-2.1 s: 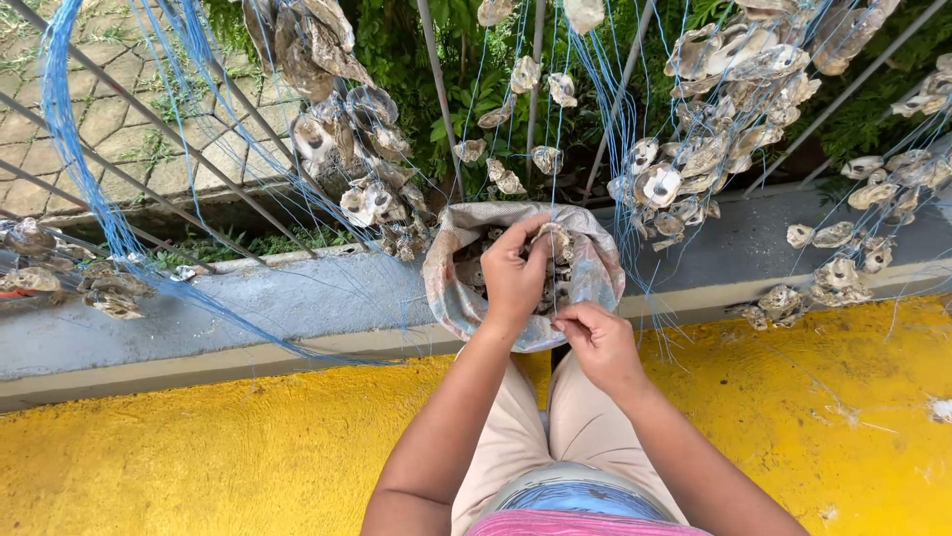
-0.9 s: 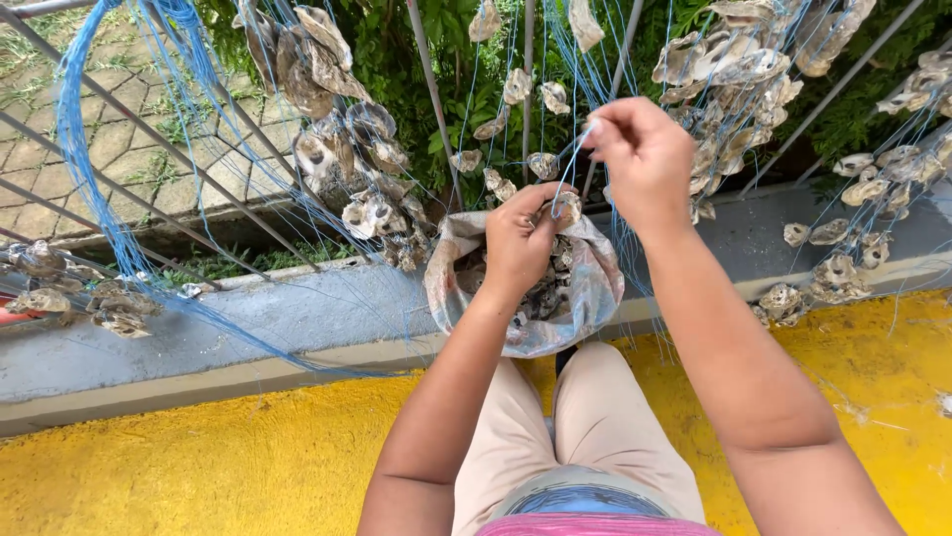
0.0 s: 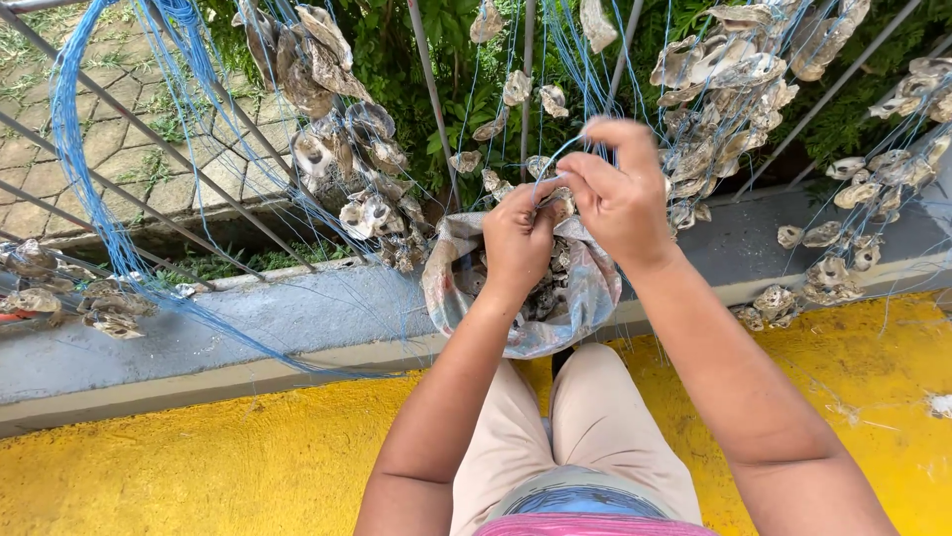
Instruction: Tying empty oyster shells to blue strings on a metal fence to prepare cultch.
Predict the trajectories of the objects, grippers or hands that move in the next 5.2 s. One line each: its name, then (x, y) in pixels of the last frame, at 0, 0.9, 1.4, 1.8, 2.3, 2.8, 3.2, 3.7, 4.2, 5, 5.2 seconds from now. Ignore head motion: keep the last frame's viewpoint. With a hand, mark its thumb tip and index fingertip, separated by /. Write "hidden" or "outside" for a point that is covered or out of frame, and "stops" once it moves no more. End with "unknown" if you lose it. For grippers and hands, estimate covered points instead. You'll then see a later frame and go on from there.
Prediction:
tan oyster shell: (559, 204) (555, 194) (567, 212) (558, 209) (548, 220) (494, 181) (464, 159) (506, 114) stops
blue string: (562, 149) (575, 230) (576, 157) (566, 159) (562, 168) (562, 269) (635, 259) (600, 306) (595, 299) (577, 339) (618, 315)
left hand: (556, 204)/(560, 180) (551, 194)/(553, 175) (567, 204)/(573, 180) (564, 200)/(570, 188) (555, 201)/(559, 205) (509, 190)/(501, 184) (468, 172)/(460, 168) (510, 238)/(503, 229) (544, 282)/(544, 276) (481, 273)/(507, 275) (471, 270)/(500, 273)
right hand: (570, 170)/(566, 161) (606, 305)/(582, 285) (592, 215)/(585, 205) (567, 239)/(562, 230) (557, 254)/(549, 245) (613, 326)/(609, 311) (907, 379)/(890, 388) (711, 316)/(709, 305) (676, 317)/(676, 303) (660, 302)/(667, 297) (699, 286)/(699, 279)

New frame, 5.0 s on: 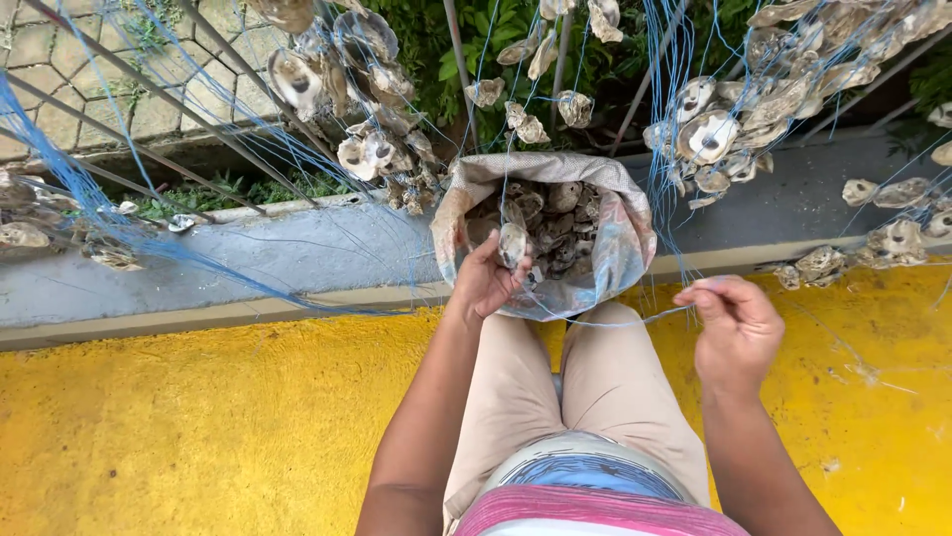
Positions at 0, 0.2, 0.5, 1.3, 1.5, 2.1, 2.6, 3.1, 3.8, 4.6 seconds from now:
round white oyster shell: (512, 243) (505, 240) (531, 242) (552, 257) (547, 257) (541, 242) (539, 251) (552, 248) (564, 270) (573, 273)
blue string: (595, 323) (647, 305) (593, 238) (576, 232) (552, 246) (572, 282) (544, 208) (560, 285) (587, 216) (596, 227)
left hand: (493, 229)/(522, 233) (482, 227)/(515, 231) (530, 240)/(539, 230) (554, 254)/(562, 246) (557, 254)/(564, 247) (537, 245)/(542, 225) (536, 254)/(539, 236) (544, 249)/(548, 236) (561, 252)/(567, 249) (566, 257)/(575, 240)
right hand: (699, 291)/(709, 285) (752, 281)/(754, 273) (638, 252)/(638, 241) (579, 253)/(579, 234) (572, 261)/(573, 238) (647, 294)/(652, 272) (559, 314)/(557, 308) (583, 299)/(580, 291) (593, 218)/(598, 212) (588, 246)/(607, 239)

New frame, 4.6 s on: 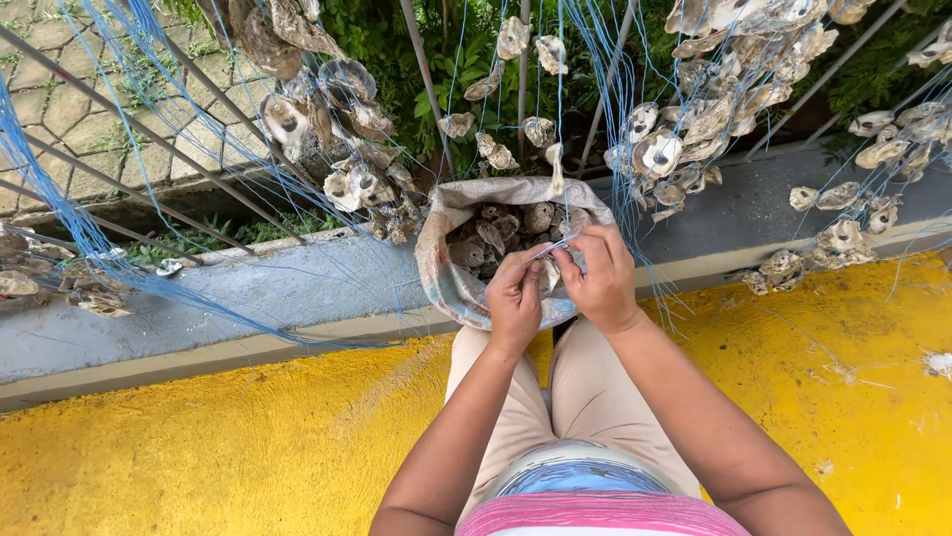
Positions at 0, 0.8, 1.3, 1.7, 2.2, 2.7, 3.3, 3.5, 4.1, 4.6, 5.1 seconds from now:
round white oyster shell: (547, 275) (548, 294) (557, 336) (561, 346) (552, 344) (541, 309) (536, 287) (543, 291) (527, 274) (533, 219) (540, 158)
blue string: (564, 231) (567, 238) (572, 313) (572, 297) (565, 280) (546, 241) (538, 229) (547, 230) (527, 208) (552, 250) (551, 226)
left hand: (540, 260)/(546, 245) (541, 273)/(545, 266) (553, 302)/(557, 292) (564, 310)/(564, 299) (558, 308)/(568, 295) (541, 272)/(544, 264) (542, 258)/(542, 262) (551, 264)/(556, 266) (533, 247)/(531, 251) (475, 200)/(471, 202) (471, 221)/(471, 212)
right hand: (559, 249)/(574, 240) (562, 264)/(559, 256) (572, 367)/(569, 368) (554, 390)/(559, 389) (544, 408)/(540, 403) (520, 364)/(528, 366) (530, 374)/(536, 377) (538, 385)/(528, 368) (531, 373)/(534, 376) (660, 277)/(648, 277) (595, 275)/(587, 272)

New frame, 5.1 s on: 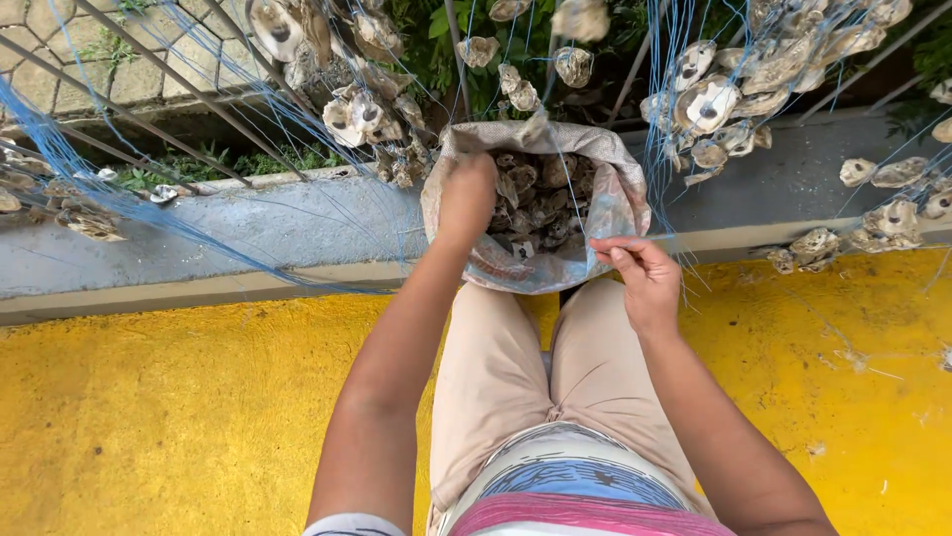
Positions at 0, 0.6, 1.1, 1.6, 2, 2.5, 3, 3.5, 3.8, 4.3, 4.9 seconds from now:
elongated white oyster shell: hidden hidden hidden hidden hidden hidden hidden (507, 188) (490, 233) (503, 245) (553, 308)
blue string: (573, 194) (619, 196) (582, 194) (589, 158) (594, 127) (602, 88) (585, 88) (592, 59) (574, 168) (556, 245) (572, 209)
woven sack of oyster shells: (535, 205) (535, 205) (535, 205) (560, 140) (539, 166) (526, 204) stops
left hand: (486, 176)/(487, 167) (502, 217)/(501, 220) (487, 262)/(488, 225) (504, 120)/(506, 113) (470, 175)/(472, 165) (453, 248)/(462, 232) (512, 202)/(516, 196) (504, 194)/(505, 186) (487, 227)/(509, 211) (500, 244)/(511, 225) (556, 299)/(556, 287)
right hand: (614, 252)/(606, 248) (633, 253)/(627, 248) (627, 255)/(622, 251) (633, 237)/(628, 232) (590, 234)/(586, 228) (564, 279)/(560, 275) (563, 280)/(558, 274) (585, 246)/(580, 239) (595, 240)/(590, 230) (589, 255)/(581, 244) (584, 312)/(567, 283)

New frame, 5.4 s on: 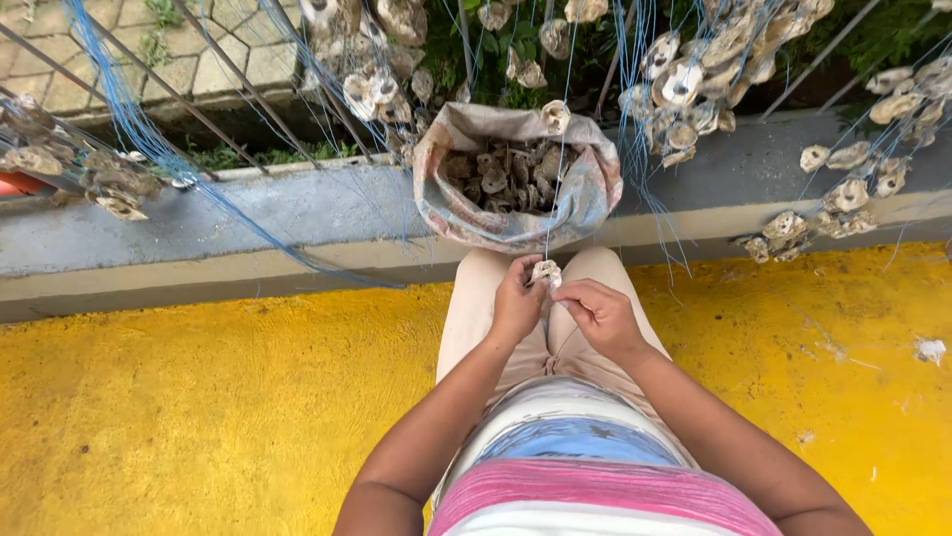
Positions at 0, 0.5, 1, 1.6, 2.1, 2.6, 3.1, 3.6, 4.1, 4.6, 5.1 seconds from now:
elongated white oyster shell: (546, 275) (557, 284) (563, 286) (567, 289) (553, 284) (549, 287) (560, 308) (559, 297) (568, 274) (546, 311) (543, 315)
blue string: (555, 208) (579, 249) (589, 225) (562, 232) (568, 227) (575, 235) (581, 257) (563, 242) (549, 227) (541, 240) (558, 251)
left hand: (546, 280)/(543, 259) (563, 293)/(564, 275) (573, 283)/(572, 282) (577, 289)/(575, 279) (561, 275)/(566, 275) (556, 276)/(562, 273) (569, 295)/(566, 294) (567, 296)/(573, 285) (554, 260)/(559, 283) (539, 276)/(546, 290) (535, 272)/(543, 285)
right hand: (568, 301)/(560, 293) (602, 239)/(595, 236) (594, 234)/(595, 234) (573, 253)/(568, 247) (580, 249)/(581, 242) (570, 262)/(572, 254) (580, 291)/(577, 293) (583, 261)/(579, 263) (576, 206)/(573, 212) (549, 261)/(543, 255) (552, 278)/(547, 277)

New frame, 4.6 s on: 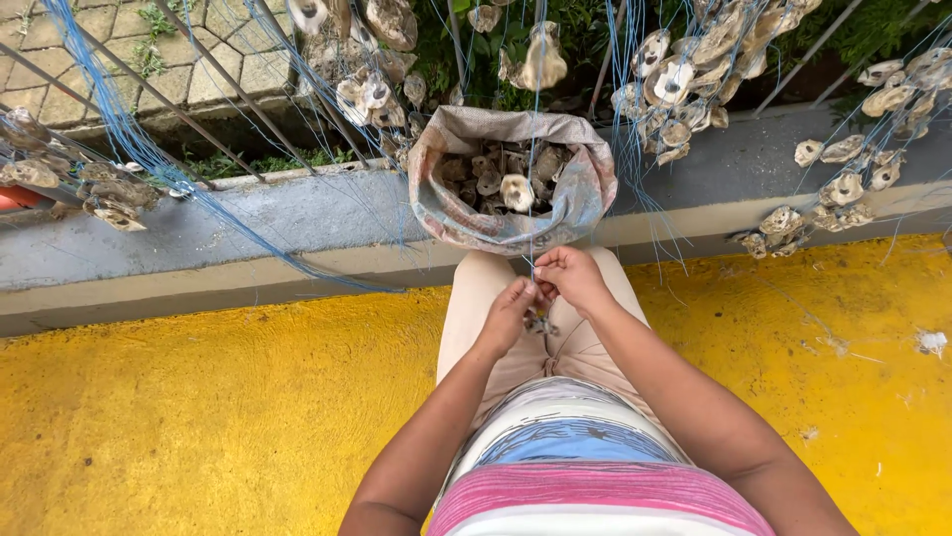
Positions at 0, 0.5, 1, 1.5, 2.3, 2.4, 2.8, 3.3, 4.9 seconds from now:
tan oyster shell: (541, 60) (541, 60) (541, 60) (541, 60) (541, 60) (541, 60) (525, 96) (383, 35) hidden
round white oyster shell: (516, 192) (516, 192) (516, 192) (516, 192) (516, 192) (516, 192) (527, 258) (371, 162) hidden
elongated white oyster shell: (538, 320) (535, 325) (539, 336) (566, 292) (533, 305) (515, 323) (433, 301) (329, 273) hidden
blue string: (531, 250) (548, 260) (545, 256) (577, 262) (558, 277) (537, 295) (516, 191) (390, 117) hidden
left hand: (530, 286)/(537, 300) (526, 281)/(534, 295) (528, 280)/(537, 282) (567, 336)/(566, 340) (520, 332)/(520, 343) (505, 314)/(506, 322) (506, 286)/(515, 290) (373, 200)/(380, 204) (416, 181)/(420, 171)
right hand: (539, 270)/(534, 265) (542, 287)/(538, 286) (541, 281)/(534, 275) (579, 212)/(562, 217) (557, 223)/(547, 232) (542, 248)/(532, 255) (511, 312)/(504, 300) (514, 253)/(495, 206) outside

